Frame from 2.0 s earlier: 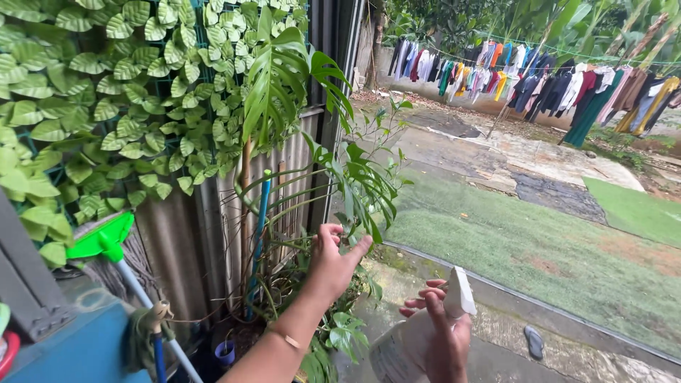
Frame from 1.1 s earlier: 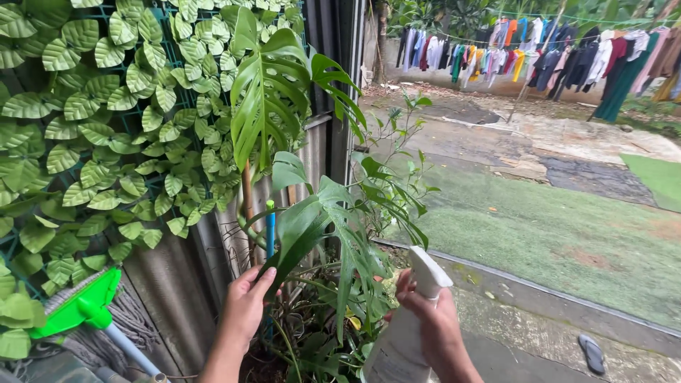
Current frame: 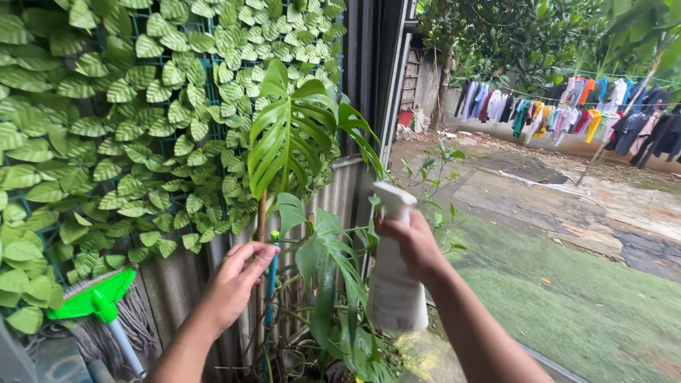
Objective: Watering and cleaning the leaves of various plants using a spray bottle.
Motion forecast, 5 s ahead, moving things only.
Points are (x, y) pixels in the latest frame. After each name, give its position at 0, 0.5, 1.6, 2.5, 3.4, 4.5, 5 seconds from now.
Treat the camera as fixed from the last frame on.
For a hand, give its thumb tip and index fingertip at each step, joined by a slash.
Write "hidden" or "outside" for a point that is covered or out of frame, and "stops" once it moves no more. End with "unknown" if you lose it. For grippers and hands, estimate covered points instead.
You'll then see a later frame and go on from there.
white spray bottle: (396, 268) (383, 217) outside (480, 303) (483, 229) (468, 175) (469, 161)
left hand: (267, 255)/(276, 253) (213, 251)/(221, 253) (415, 363)/(419, 367) (423, 281)/(426, 285) (439, 213)/(438, 214) (427, 160)/(420, 167) (424, 166)/(420, 163)
right hand: (386, 222)/(381, 221) (378, 168)/(381, 165) outside (467, 298)/(466, 295) (480, 213)/(475, 212) (454, 163)/(455, 165) (455, 149)/(454, 150)

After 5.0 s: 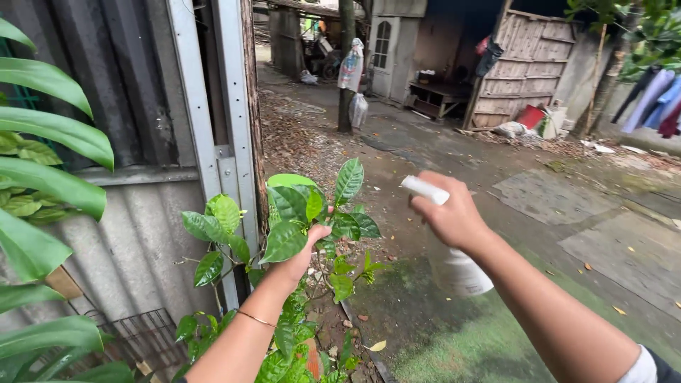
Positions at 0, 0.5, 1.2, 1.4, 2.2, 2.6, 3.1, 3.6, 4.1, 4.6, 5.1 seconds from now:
white spray bottle: (451, 247) (433, 252) (467, 296) (459, 310) (422, 313) (346, 321) (363, 350) outside outside outside outside
left hand: (326, 229)/(329, 215) (336, 226)/(334, 205) (364, 257)/(339, 228) (364, 237)/(361, 233) (307, 249)/(305, 230) (211, 246)/(203, 228) (248, 289)/(249, 280) (296, 352)/(300, 346) (303, 382)/(308, 371) outside outside
right hand: (415, 201)/(415, 202) (401, 221)/(397, 213) (436, 238)/(435, 240) (440, 251)/(435, 252) (393, 263)/(387, 265) (317, 267)/(311, 264) (322, 307)/(324, 298) outside outside outside outside

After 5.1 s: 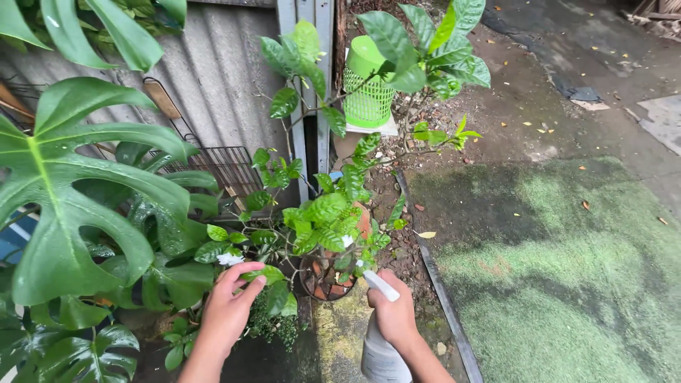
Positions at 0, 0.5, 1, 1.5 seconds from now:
white spray bottle: (383, 338) (385, 329) (383, 290) (375, 297)
left hand: (263, 278)/(261, 267) (271, 220)/(274, 213) (340, 187)/(338, 172) (370, 233)/(353, 200)
right hand: (374, 296)/(378, 293) (398, 283)/(399, 283) (384, 264)/(380, 255) (369, 255)/(369, 250)

